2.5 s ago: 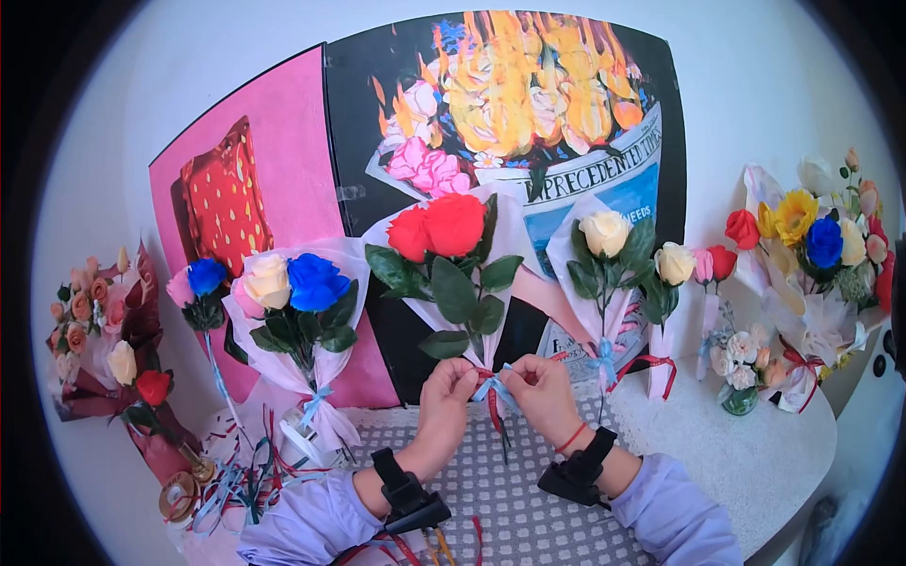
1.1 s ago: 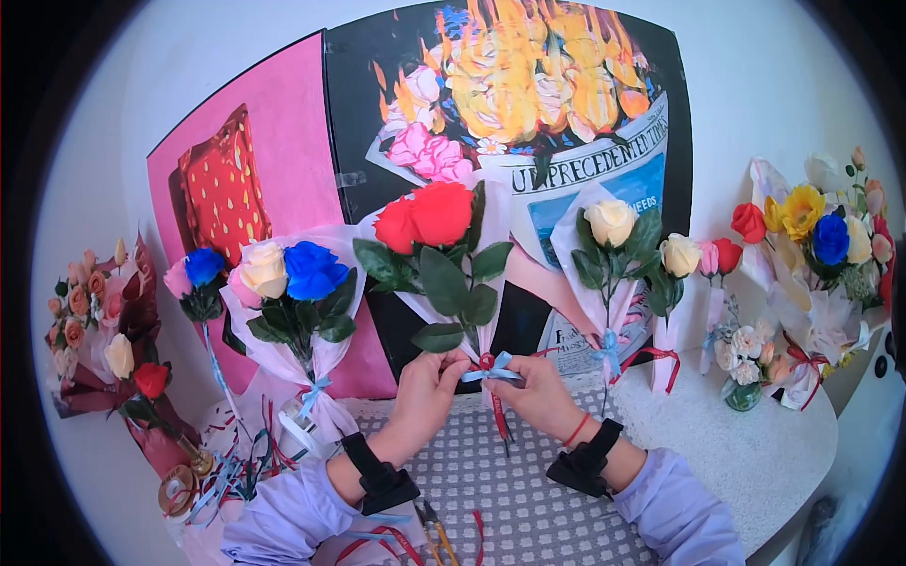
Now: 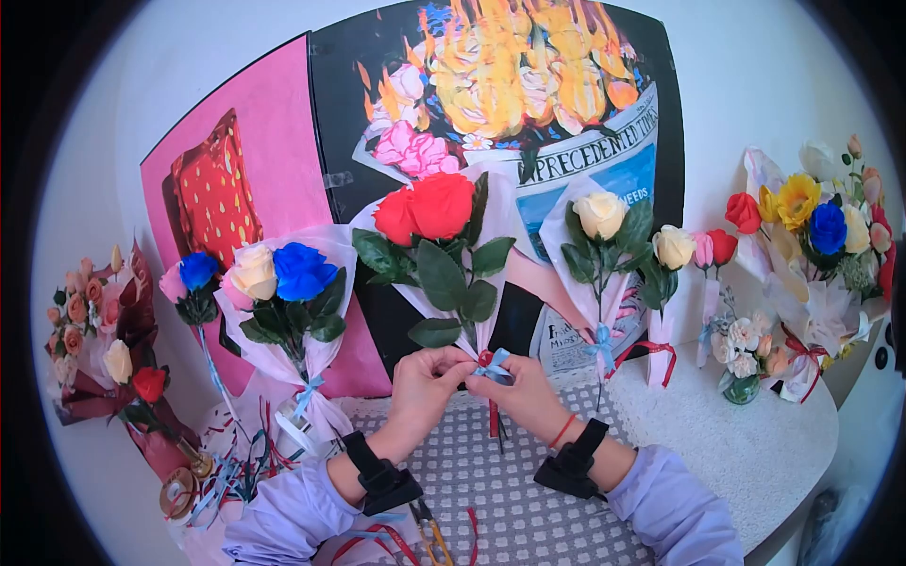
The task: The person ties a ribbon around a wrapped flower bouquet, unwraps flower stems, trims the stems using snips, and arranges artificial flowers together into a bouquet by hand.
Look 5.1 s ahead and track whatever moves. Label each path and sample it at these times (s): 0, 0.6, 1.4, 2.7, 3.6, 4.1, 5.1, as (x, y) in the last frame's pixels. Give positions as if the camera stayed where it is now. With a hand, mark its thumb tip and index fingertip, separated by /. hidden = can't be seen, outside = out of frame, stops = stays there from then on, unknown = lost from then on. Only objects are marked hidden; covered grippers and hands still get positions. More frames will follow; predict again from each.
red rose bouquet with ribbon bow: (449, 269) (459, 267) (486, 260) (465, 261) (469, 261) (464, 261) (474, 260)
left hand: (470, 365)/(472, 367) (476, 356)/(473, 356) (492, 375)/(493, 360) (489, 369)/(497, 369) (490, 367)/(494, 365) (486, 379)/(472, 373) (501, 381)/(494, 385)
right hand: (471, 380)/(473, 378) (477, 382)/(477, 382) (495, 378)/(497, 347) (517, 363)/(517, 361) (505, 386)/(501, 375) (496, 383)/(500, 376) (490, 364)/(496, 361)

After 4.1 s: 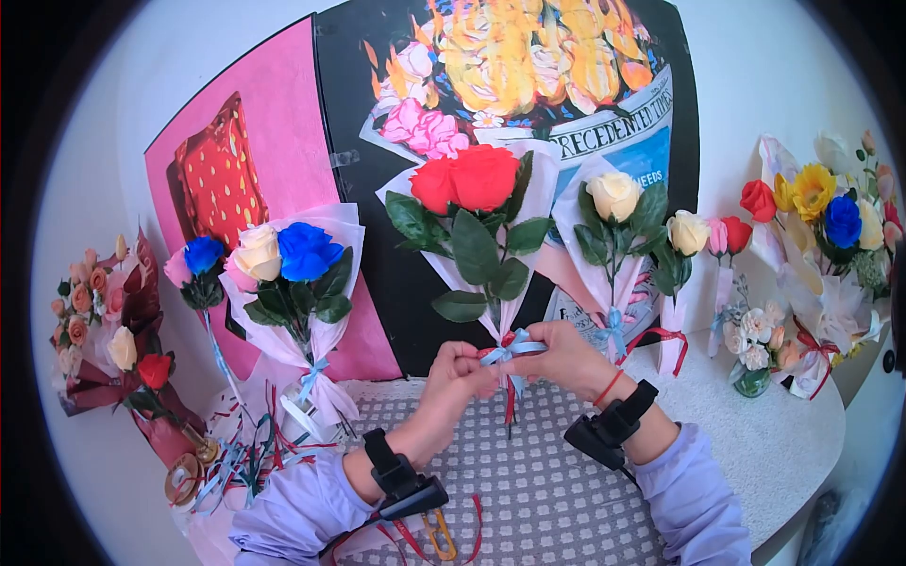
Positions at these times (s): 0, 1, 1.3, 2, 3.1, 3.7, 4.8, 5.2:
left hand: (495, 362)/(480, 356) (511, 365)/(503, 369) (511, 363)/(501, 366) (486, 357)/(483, 359) (480, 367)/(481, 364) (511, 352)/(507, 352) stops
right hand: (505, 367)/(510, 359) (499, 347)/(505, 344) (502, 344)/(516, 348) (501, 346)/(507, 340) (496, 370)/(503, 342) (538, 343)/(539, 327) (526, 377)/(531, 380) (524, 365)/(534, 361)

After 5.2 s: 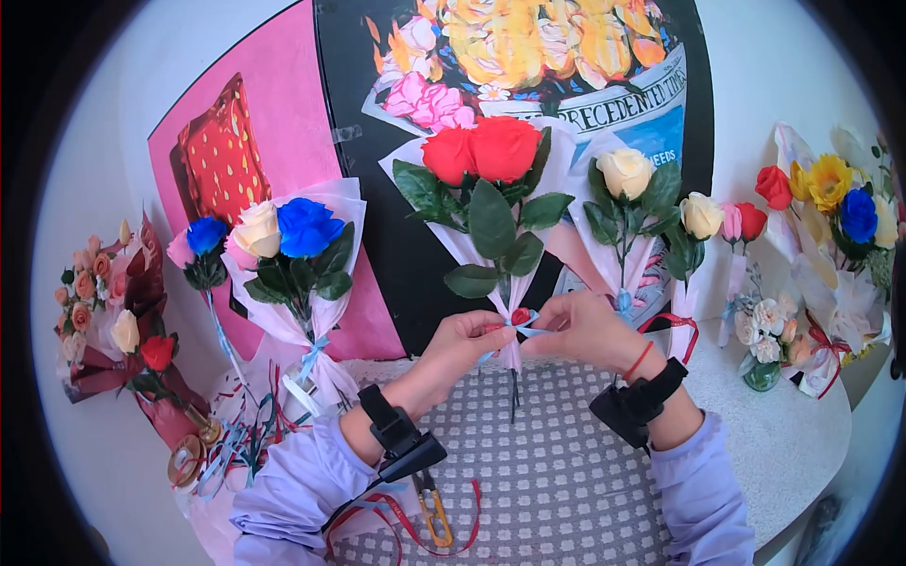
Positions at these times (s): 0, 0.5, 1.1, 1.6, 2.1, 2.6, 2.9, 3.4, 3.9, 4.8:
red rose bouquet with ribbon bow: (488, 215) (487, 216) (521, 211) (480, 220) (481, 220) (483, 223) (487, 221) (477, 212) (487, 211) (499, 249)
left hand: (512, 330)/(516, 331) (490, 323)/(492, 324) (491, 314)/(491, 313) (490, 326)/(490, 317) (488, 323)/(497, 322) (508, 320)/(511, 323) (509, 319)/(509, 320) (501, 310)/(500, 311) (504, 306)/(505, 310) (480, 355)/(488, 348)
right hand: (529, 346)/(539, 342) (508, 331)/(516, 320) (503, 336)/(512, 327) (507, 342)/(515, 327) (508, 321)/(513, 314) (521, 321)/(523, 327) (520, 316)/(518, 316) (514, 318)/(515, 315) (570, 254)/(568, 246) (811, 221)/(769, 221)

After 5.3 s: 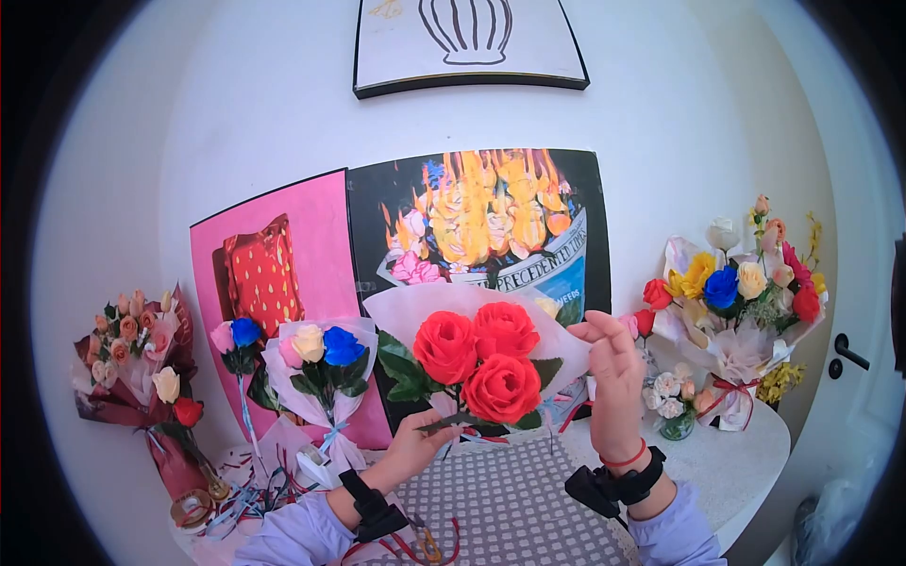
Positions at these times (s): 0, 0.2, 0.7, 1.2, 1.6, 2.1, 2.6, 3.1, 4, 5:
red rose bouquet with ribbon bow: (474, 365) (474, 364) (466, 343) (450, 328) (450, 339) (456, 336) stops
red ribbon offcut: (399, 543) (399, 543) (399, 543) (399, 543) (399, 543) (399, 543) (399, 543) (399, 543) (399, 543) (308, 477)
left hand: (460, 429)/(463, 424) (459, 430)/(460, 429) (463, 418)/(463, 420) (465, 392)/(468, 393) (464, 399)/(465, 404) (470, 399)/(472, 402) (471, 407)/(473, 411) (466, 417)/(461, 412) (318, 508)/(323, 509) (258, 473)/(261, 463)
right hand: (603, 334)/(582, 326) (571, 361)/(564, 353) (603, 340)/(576, 340) (581, 371)/(557, 384) (567, 382)/(546, 401) (562, 388)/(543, 408) (555, 397)/(538, 415) (547, 404)/(534, 419) (469, 475)/(472, 481) (362, 484)/(365, 486)

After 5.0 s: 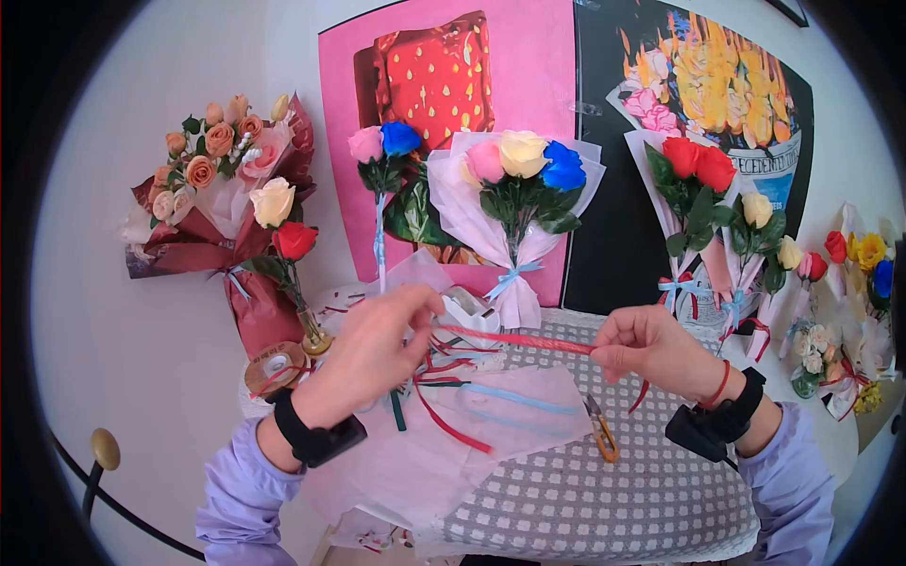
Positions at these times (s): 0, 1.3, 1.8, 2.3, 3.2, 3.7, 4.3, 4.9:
pink, cream and blue rose bouquet: (517, 208) (517, 208) (517, 208) (517, 208) (517, 208) (521, 203) (541, 225) (494, 155)
red ribbon offcut: (510, 338) (525, 287) (416, 286) (426, 356) (497, 366) stops
light blue ribbon offcut: (517, 399) (497, 356) (372, 280) (423, 336) (469, 379) stops
left hand: (422, 328)/(433, 312) (535, 290)/(537, 320) (339, 285)/(336, 296) (399, 342)/(396, 319) (421, 333)/(428, 321) (530, 293)/(522, 296) (539, 289)/(531, 288) (529, 265)/(523, 272)
right hand: (597, 356)/(597, 359) (572, 268)/(575, 275) (492, 296)/(490, 304) (462, 379)/(467, 370) (556, 374)/(554, 367) (591, 387)/(587, 376) (603, 382)/(600, 374) (603, 438)/(624, 425)

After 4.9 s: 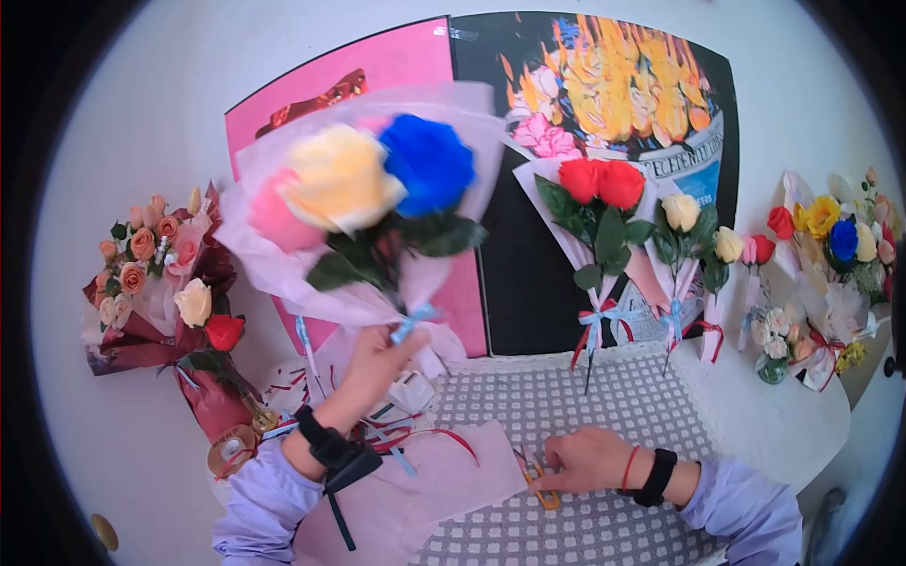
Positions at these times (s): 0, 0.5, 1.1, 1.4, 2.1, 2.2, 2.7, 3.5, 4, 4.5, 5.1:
pink, cream and blue rose bouquet: (368, 233) (326, 230) (392, 260) (439, 278) (520, 400) (516, 398) (525, 411) (526, 415) (527, 416) (522, 423) (529, 416)
yellow-handled snips: (539, 480) (550, 448) (453, 457) (458, 458) (458, 458) (458, 458) hidden hidden hidden hidden hidden
left hand: (424, 336)/(422, 342) (385, 339)/(391, 335) (444, 384)/(448, 388) (505, 398)/(509, 400) (476, 536)/(495, 485) (469, 537)/(488, 489) (477, 509)/(483, 489) (519, 498)/(528, 462) (505, 480)/(511, 461) (528, 492)/(539, 464) (578, 480)/(583, 454)
right hand: (536, 488)/(562, 469) (556, 465)/(572, 458) (469, 435)/(467, 432) (510, 419)/(497, 403) (592, 466)/(586, 481) (592, 468)/(585, 482) (609, 461)/(601, 466) (617, 494)/(627, 469) (633, 495)/(634, 485) (636, 516)/(643, 513) (628, 494)/(644, 448)

